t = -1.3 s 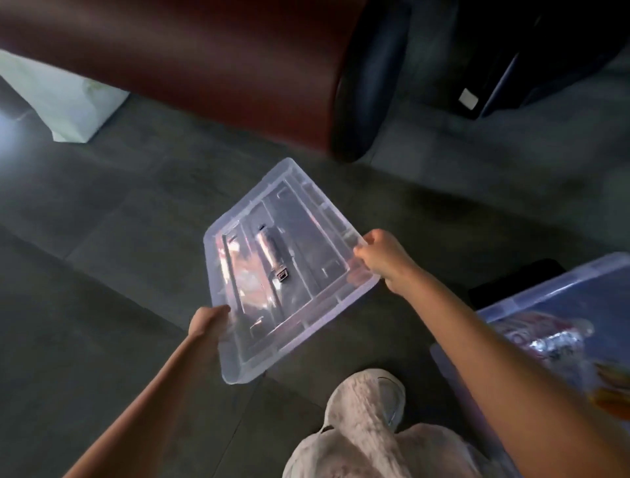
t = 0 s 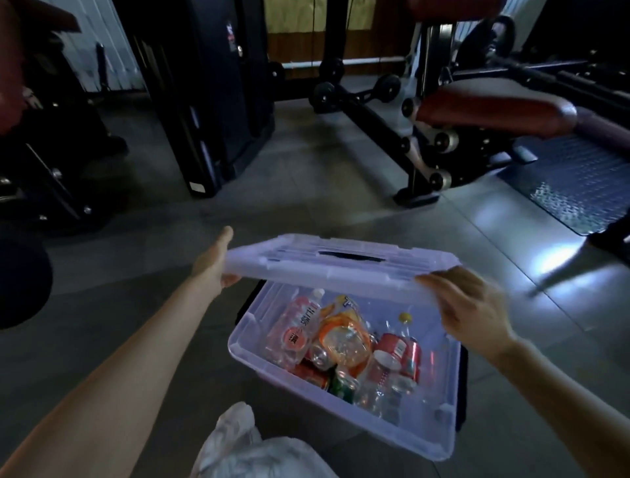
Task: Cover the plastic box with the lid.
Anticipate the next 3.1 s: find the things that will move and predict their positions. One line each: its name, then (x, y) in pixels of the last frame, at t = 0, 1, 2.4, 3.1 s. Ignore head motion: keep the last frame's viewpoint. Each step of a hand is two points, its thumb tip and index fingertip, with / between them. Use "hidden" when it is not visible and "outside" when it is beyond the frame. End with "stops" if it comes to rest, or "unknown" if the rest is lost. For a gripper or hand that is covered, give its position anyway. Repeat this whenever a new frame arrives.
clear plastic lid with black handle: (340, 266) (346, 337) (338, 318) (292, 268)
clear plastic box of bottles and cans: (349, 360) (349, 360) (337, 331) (285, 269)
left hand: (234, 229)/(239, 253) (245, 352)/(236, 352) (249, 293)/(237, 282) (219, 284)/(208, 281)
right hand: (446, 286)/(422, 271) (438, 391)/(461, 369) (433, 330)/(442, 336) (366, 238)/(379, 227)

